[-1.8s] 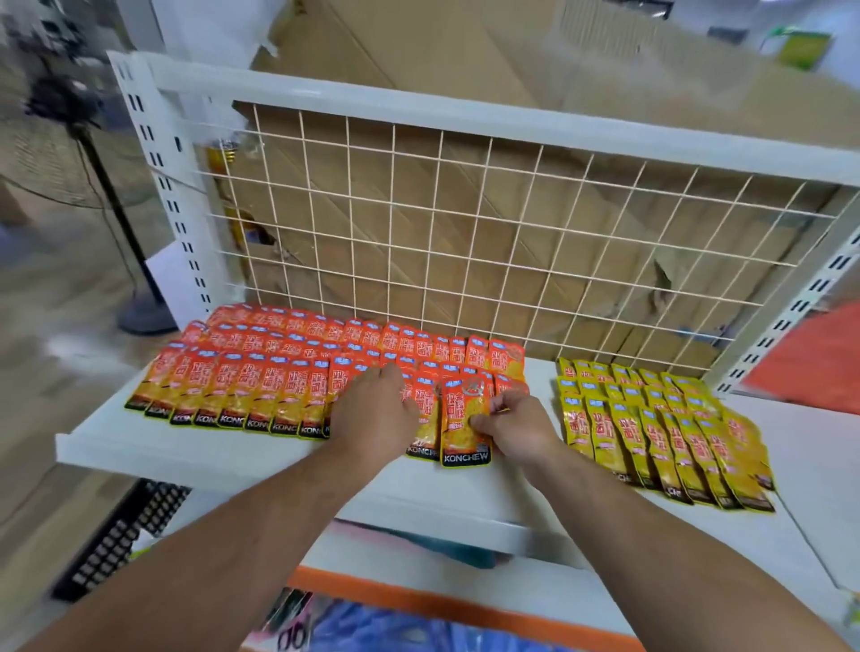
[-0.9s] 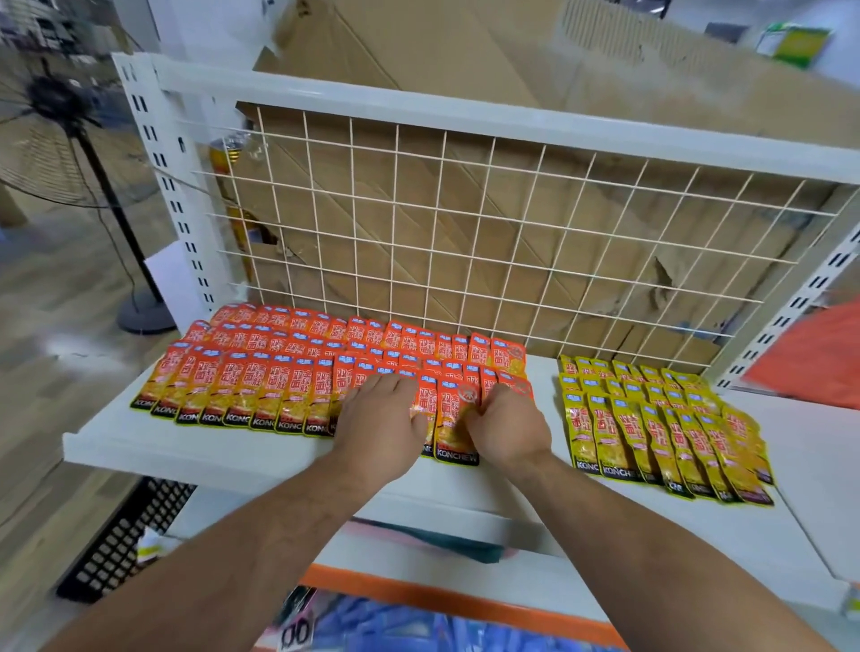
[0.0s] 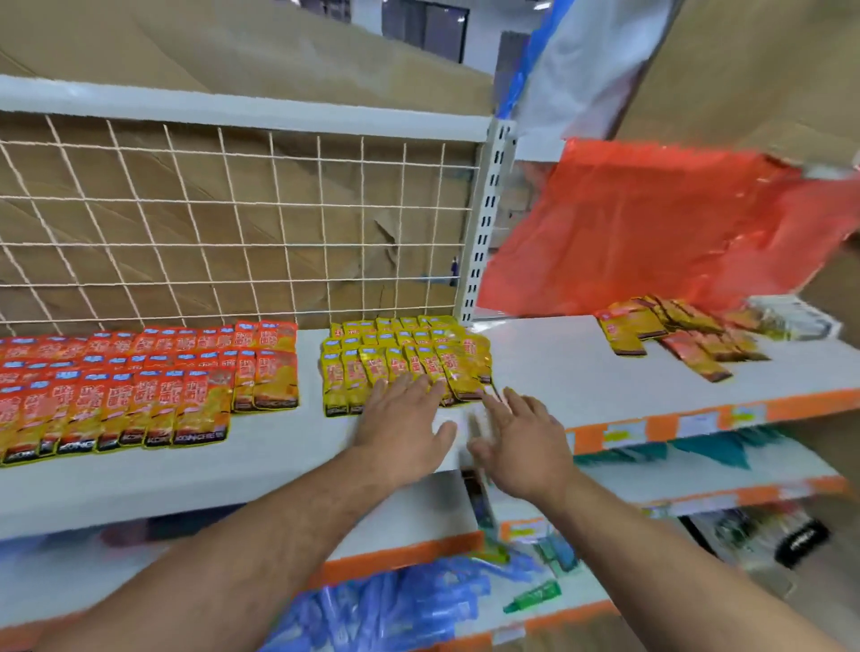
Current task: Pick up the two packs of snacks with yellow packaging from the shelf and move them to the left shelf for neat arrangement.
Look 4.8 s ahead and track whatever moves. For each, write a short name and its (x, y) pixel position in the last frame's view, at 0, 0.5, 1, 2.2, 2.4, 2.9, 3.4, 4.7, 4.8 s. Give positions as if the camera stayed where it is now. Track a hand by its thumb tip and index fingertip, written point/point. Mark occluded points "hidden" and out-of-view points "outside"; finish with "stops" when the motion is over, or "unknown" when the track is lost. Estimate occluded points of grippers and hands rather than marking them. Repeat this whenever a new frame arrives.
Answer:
yellow Konchew snack pack: hidden hidden hidden (672, 301) (671, 299) (672, 302) (680, 303) (576, 399) (570, 406)
yellow Konchew snack pack: hidden (697, 315) (697, 315) (697, 315) (695, 314) (696, 314) (702, 318) (602, 377) (587, 382)
left hand: (454, 418)/(443, 374) (644, 436)/(620, 392) (726, 387)/(710, 358) (693, 315)/(677, 315) (689, 318)/(672, 309) (693, 322)/(672, 310) (690, 325)/(674, 312) (558, 412)/(570, 409) (548, 424)/(565, 423)
right hand: (470, 434)/(486, 391) (679, 443)/(691, 402) (752, 401)/(764, 376) (705, 314)/(709, 317) (698, 317)/(706, 318) (696, 321)/(703, 320) (701, 320)/(706, 319) (602, 388)/(617, 382) (587, 394)/(598, 385)

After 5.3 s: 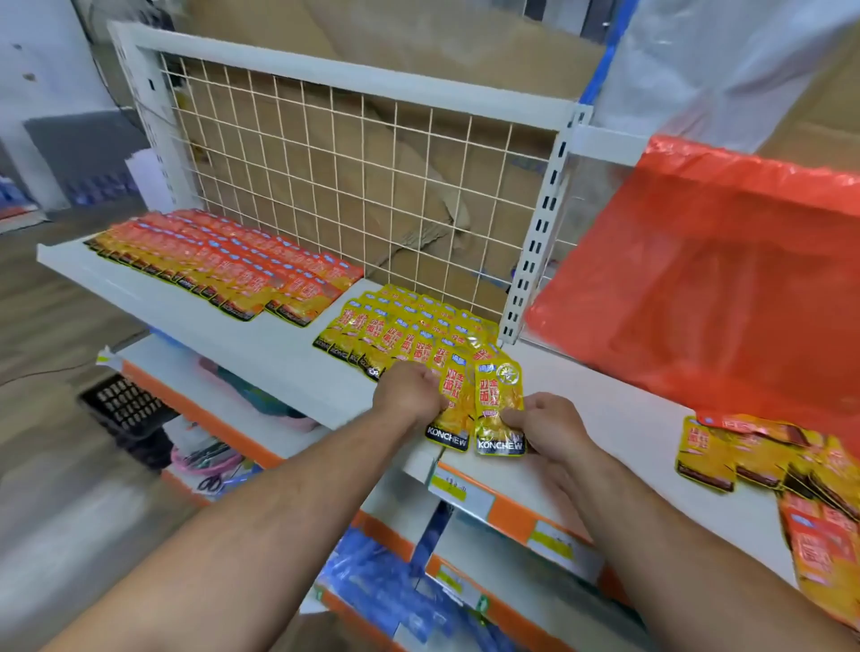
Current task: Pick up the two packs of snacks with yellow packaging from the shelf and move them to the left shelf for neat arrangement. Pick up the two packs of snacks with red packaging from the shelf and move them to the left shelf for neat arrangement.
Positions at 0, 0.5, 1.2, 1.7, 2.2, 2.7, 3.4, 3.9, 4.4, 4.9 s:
yellow Konchew snack pack: (453, 399) (464, 382) (457, 385) stops
yellow Konchew snack pack: (499, 405) (506, 388) (471, 369) (359, 349) (325, 340) stops
left hand: (445, 404)/(438, 400) (442, 374)/(443, 369) (433, 341)/(423, 324) (308, 306)/(327, 300) (280, 302)/(299, 293) (287, 306)/(300, 301) (380, 370)/(407, 343) (547, 489)/(571, 445) (779, 630)/(793, 573) outside
right hand: (495, 416)/(510, 415) (507, 397)/(533, 394) (469, 374)/(489, 370) (355, 354)/(370, 357) (330, 339)/(333, 345) (334, 343)/(351, 335) (386, 405)/(417, 399) (575, 531)/(626, 507) outside outside

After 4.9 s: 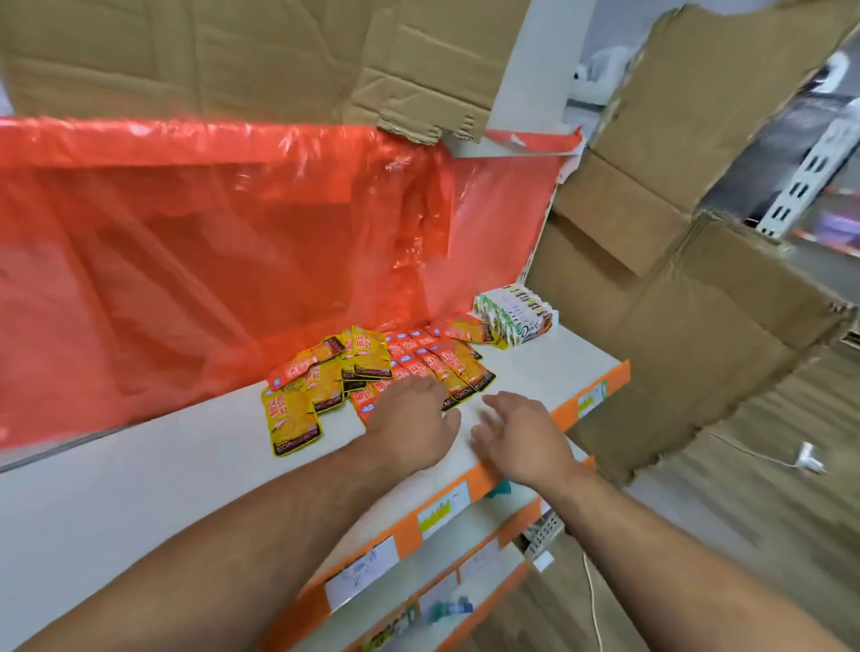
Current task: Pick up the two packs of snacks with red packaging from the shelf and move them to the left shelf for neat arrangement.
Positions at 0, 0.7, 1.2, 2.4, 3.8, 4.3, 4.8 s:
red Konchew snack pack: (460, 368) (460, 368) (460, 367) (464, 359) outside hidden hidden
left hand: (454, 408)/(437, 401) (456, 367)/(435, 363) (452, 379)/(428, 365) (438, 374)/(445, 381) unknown
right hand: (472, 428)/(486, 402) (470, 365)/(475, 359) (463, 373)/(474, 354) (473, 368)/(498, 359) outside unknown

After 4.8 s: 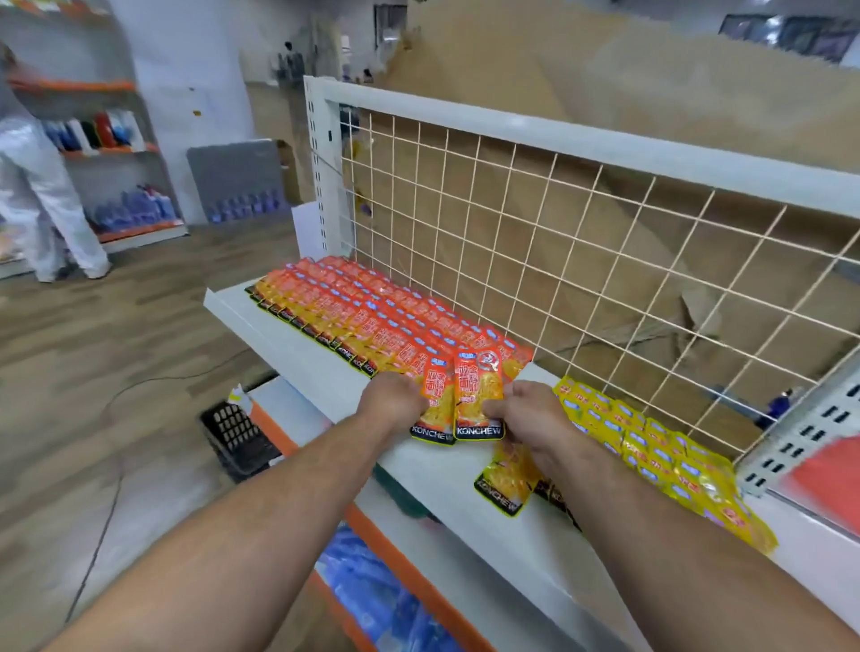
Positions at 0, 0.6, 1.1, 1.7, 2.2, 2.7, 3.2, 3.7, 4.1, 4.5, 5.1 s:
red Konchew snack pack: (435, 399) (443, 392) (446, 394) (434, 392) (445, 379) stops
red Konchew snack pack: (478, 395) (474, 384) (465, 395) (453, 396) (452, 398) (461, 404) stops
left hand: (422, 397)/(422, 399) (412, 375)/(403, 373) (417, 351)/(422, 335) (413, 351)/(421, 331) (415, 355)/(420, 331) (429, 364)/(438, 343) (430, 404)/(434, 380) (430, 403)/(432, 384) (430, 403)/(434, 382) (429, 401)/(433, 380) (432, 400)/(452, 371)
right hand: (477, 409)/(497, 399) (462, 397)/(469, 397) (459, 410)/(470, 401) (458, 395)/(463, 411) (457, 400)/(467, 410) (491, 401)/(496, 405) (476, 420)/(479, 426) (494, 379)/(513, 375) (496, 376)/(495, 374) (488, 366)/(484, 360) (500, 375)/(504, 382)

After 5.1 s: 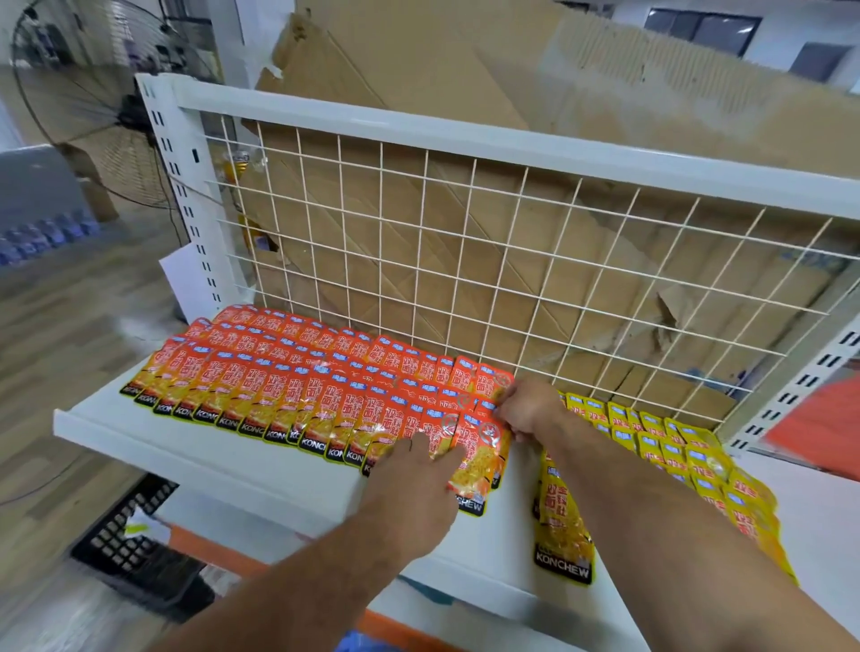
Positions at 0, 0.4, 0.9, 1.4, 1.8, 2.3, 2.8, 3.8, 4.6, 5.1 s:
left hand: (455, 477)/(462, 432) (464, 480)/(463, 434) (468, 482)/(465, 435) (470, 482)/(466, 435) (485, 475)/(472, 425) (535, 501)/(519, 446) outside/(743, 630) outside outside outside
right hand: (497, 411)/(502, 417) (508, 417)/(509, 433) (500, 398)/(506, 402) (499, 410)/(504, 404) (504, 419)/(513, 407) (565, 527)/(578, 480) outside outside outside outside

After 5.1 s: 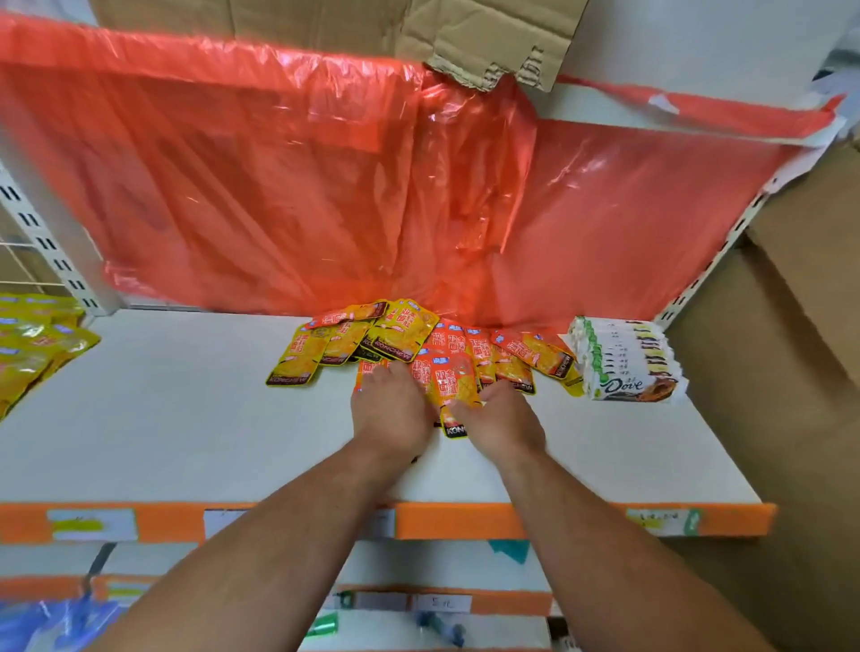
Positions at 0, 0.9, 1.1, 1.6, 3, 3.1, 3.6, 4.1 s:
red Konchew snack pack: (422, 379) (432, 400) (423, 387) (219, 426) outside outside outside outside
red Konchew snack pack: (456, 394) (468, 402) (467, 393) (289, 413) outside outside outside outside
left hand: (427, 400)/(400, 377) (425, 404)/(418, 396) (417, 398)/(404, 393) (217, 441)/(188, 438) outside outside outside outside
right hand: (451, 398)/(480, 399) (460, 419)/(480, 403) (464, 409)/(483, 413) (284, 423)/(304, 425) outside outside outside outside

